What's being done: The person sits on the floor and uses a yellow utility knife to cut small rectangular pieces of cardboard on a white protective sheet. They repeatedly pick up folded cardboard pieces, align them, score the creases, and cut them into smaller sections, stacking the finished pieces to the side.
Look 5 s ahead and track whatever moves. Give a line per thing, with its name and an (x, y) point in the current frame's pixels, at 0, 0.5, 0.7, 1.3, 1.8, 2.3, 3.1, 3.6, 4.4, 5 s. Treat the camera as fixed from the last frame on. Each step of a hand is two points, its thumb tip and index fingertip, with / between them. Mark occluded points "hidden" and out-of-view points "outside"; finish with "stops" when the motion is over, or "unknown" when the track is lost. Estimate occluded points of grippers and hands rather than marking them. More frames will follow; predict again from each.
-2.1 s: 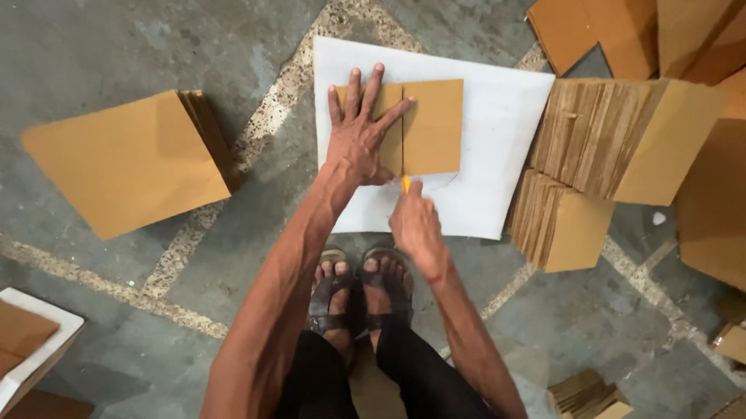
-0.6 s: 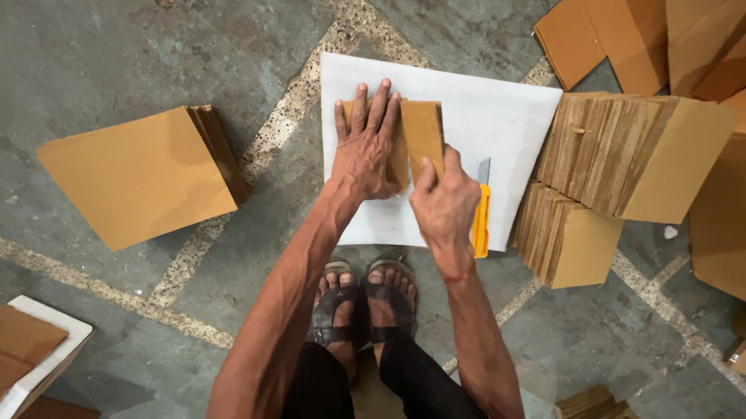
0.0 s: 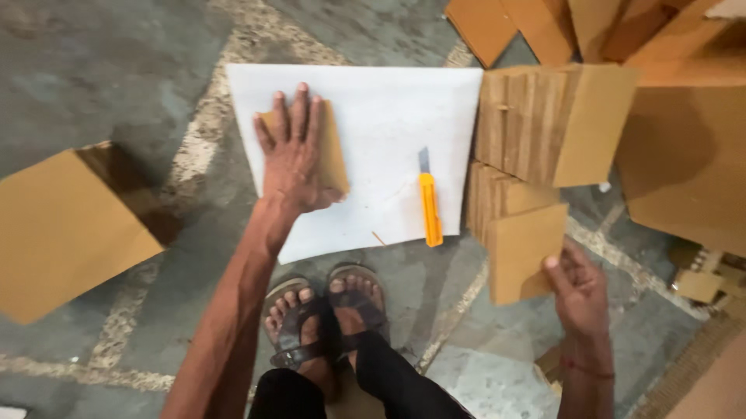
small cardboard template: (305, 151) (303, 152) (306, 152) (306, 150) (306, 152) (307, 158) (298, 193) (297, 179) stops
bunch of small cut cardboard pieces: (527, 253) (535, 227) stops
bunch of small cut cardboard pieces: hidden hidden hidden hidden hidden (297, 155) (311, 139) (344, 151) (341, 207) (361, 212)
left hand: (336, 203)/(312, 97) (334, 207)/(310, 100) (335, 207)/(312, 101) (328, 212)/(310, 105) (284, 178)/(262, 152) (293, 182)/(260, 158) (254, 185)/(275, 178) (278, 182)/(236, 157) (311, 183)/(305, 158) (344, 192)/(317, 169)
right hand: (547, 259)/(548, 234) (553, 225)/(561, 206) (565, 229)/(587, 215) (325, 169)/(340, 135) (317, 169)/(327, 139) (316, 186)/(332, 150) (322, 164)/(327, 156) (353, 175)/(362, 149) (361, 227)/(398, 199) (391, 234)/(398, 219)

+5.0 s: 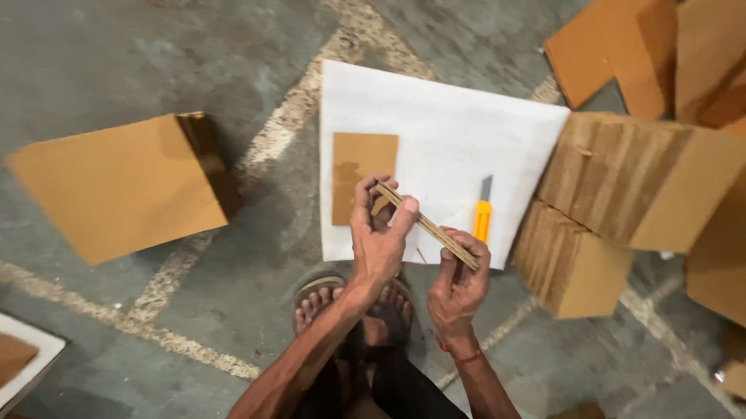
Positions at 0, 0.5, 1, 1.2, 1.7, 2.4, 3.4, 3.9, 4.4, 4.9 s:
yellow utility knife: (483, 220) (483, 220) (483, 220) (483, 220) (483, 220) (483, 220) (483, 220) (483, 220) (483, 220) (463, 231)
bunch of small cut cardboard pieces: (428, 226) (626, 327) (608, 291) (611, 291) (610, 287) (610, 287) (605, 285) (601, 280) (579, 284) (579, 284)
left hand: (412, 203)/(387, 174) (429, 246)/(420, 223) (435, 256)/(427, 236) (434, 257)/(426, 238) (434, 257)/(426, 239) (428, 255)/(420, 238) (594, 294)/(553, 236) (577, 289)/(548, 233) (383, 216)/(373, 181) (341, 209)/(310, 173)
right hand: (447, 252)/(457, 239) (607, 363)/(610, 345) (604, 321)/(603, 313) (606, 324)/(607, 314) (573, 345)/(574, 342) (524, 242)/(550, 220) (606, 275)/(603, 255) (603, 269)/(602, 248) (483, 268)/(508, 247) (452, 236)/(449, 226)

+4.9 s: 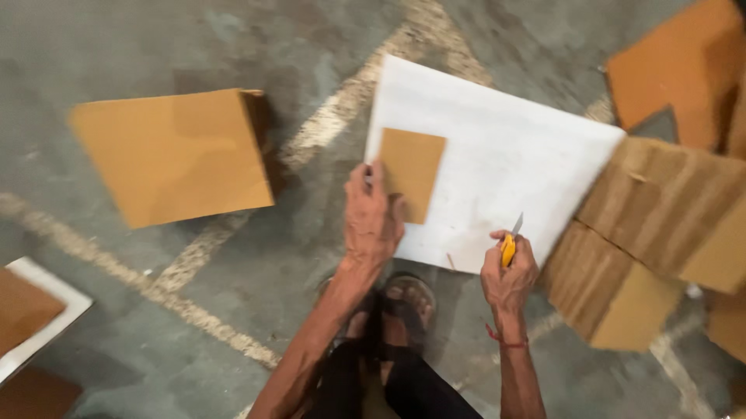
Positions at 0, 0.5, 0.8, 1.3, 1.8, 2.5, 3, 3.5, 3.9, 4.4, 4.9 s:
yellow utility knife: (511, 244) (461, 207) stops
bunch of large creased cardboard sheets: (175, 156) (175, 156) (189, 149) (178, 153) (176, 160) (401, 250) (417, 243) (422, 240) (434, 232) stops
left hand: (397, 200)/(376, 158) (241, 180)/(185, 154) (153, 166)/(103, 157) (154, 176)/(96, 164) (150, 180)/(108, 160) (321, 278)/(326, 206) (342, 230)/(348, 204) (360, 250)/(366, 216) (371, 240)/(377, 218) (378, 229)/(377, 210) (378, 234)/(377, 208)
right hand: (499, 248)/(497, 236) (445, 213)/(485, 185) (337, 227)/(342, 188) (257, 227)/(263, 171) (249, 235)/(255, 184) (448, 237)/(454, 220) (467, 247)/(469, 236) (506, 258)/(515, 222) (485, 252)/(499, 236) (474, 252)/(495, 232) (466, 242)/(486, 235)

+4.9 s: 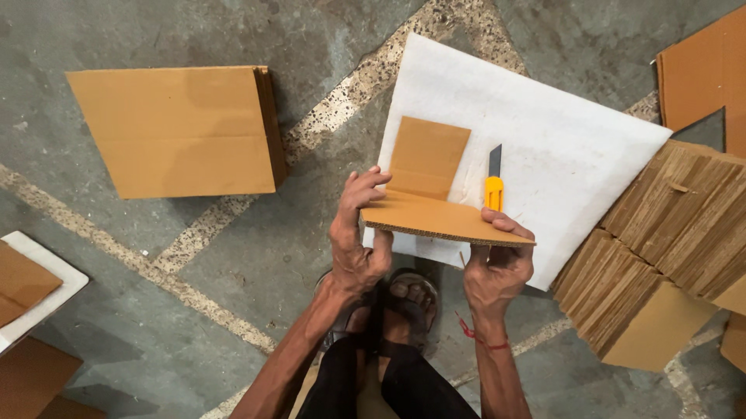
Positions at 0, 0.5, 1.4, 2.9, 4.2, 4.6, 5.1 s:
bunch of large creased cardboard sheets: (443, 220) (444, 247) (448, 246) (447, 235) (454, 252) (457, 256) (463, 258)
left hand: (379, 220)/(380, 193) (399, 258)/(395, 206) (399, 244)/(395, 204) (404, 228)/(400, 187) (428, 199)/(463, 183) (435, 204)/(461, 198) (433, 200)/(469, 206)
right hand: (473, 231)/(495, 224) (496, 260)/(501, 230) (495, 261)/(488, 249) (467, 255)/(464, 234) (480, 268)/(467, 236) (481, 272)/(469, 238) (485, 274)/(482, 237)

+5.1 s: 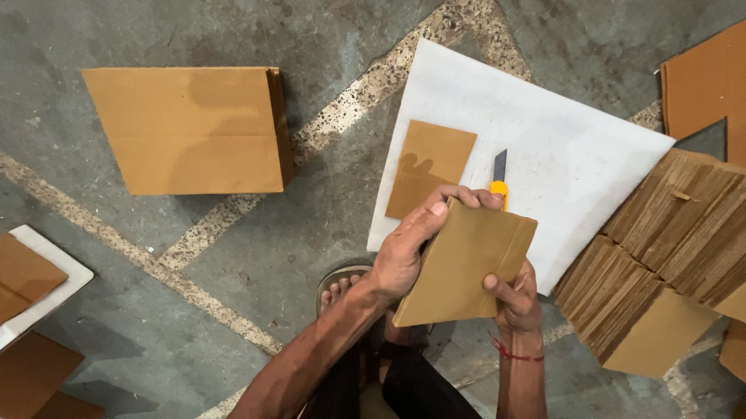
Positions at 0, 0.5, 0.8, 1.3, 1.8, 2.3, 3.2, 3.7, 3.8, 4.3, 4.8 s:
small cardboard template: (430, 168) (430, 168) (430, 168) (430, 168) (430, 168) (430, 168) (440, 160) (522, 200) (548, 209) (531, 226) (439, 175)
bunch of large creased cardboard sheets: (467, 262) (472, 262) (474, 264) (474, 287) (471, 291) (470, 291) (344, 209) (378, 202) (398, 201) (460, 183) (458, 173)
left hand: (441, 203)/(476, 209) (452, 224)/(467, 212) (448, 217)/(462, 209) (444, 224)/(458, 217) (446, 233)/(459, 228) (453, 241)/(456, 232) (277, 211)/(263, 200) (325, 196)/(315, 187) (348, 191)/(344, 182) (426, 146)/(427, 134) (397, 128)/(423, 116)
right hand: (489, 278)/(486, 242) (489, 276)/(493, 240) (509, 273)/(531, 228) (591, 256)/(561, 250) (605, 258)/(574, 277) (586, 246)/(555, 285) (411, 190)/(462, 160) (515, 218)/(512, 217) (539, 224)/(533, 223) (543, 233)/(544, 221) (451, 183)/(473, 160)

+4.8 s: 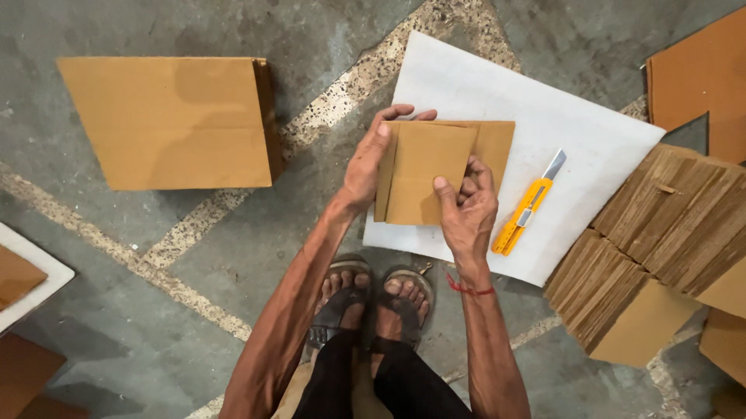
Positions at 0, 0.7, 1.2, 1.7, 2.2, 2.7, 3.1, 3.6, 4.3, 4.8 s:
small cardboard template: (429, 172) (409, 169) stops
left hand: (386, 125)/(412, 113) (376, 117)/(411, 122) (377, 114)/(414, 119) (376, 114)/(413, 120) (376, 114)/(414, 122) (373, 114)/(414, 122) (375, 120)/(414, 112) (395, 129)/(412, 116) stops
right hand: (440, 180)/(461, 157) (428, 175)/(451, 163) (426, 174)/(448, 163) (421, 175)/(447, 164) (421, 175)/(445, 164) (421, 175)/(445, 165) (422, 174)/(446, 164) (421, 175)/(447, 162) (419, 181)/(446, 166) (397, 221)/(405, 185)

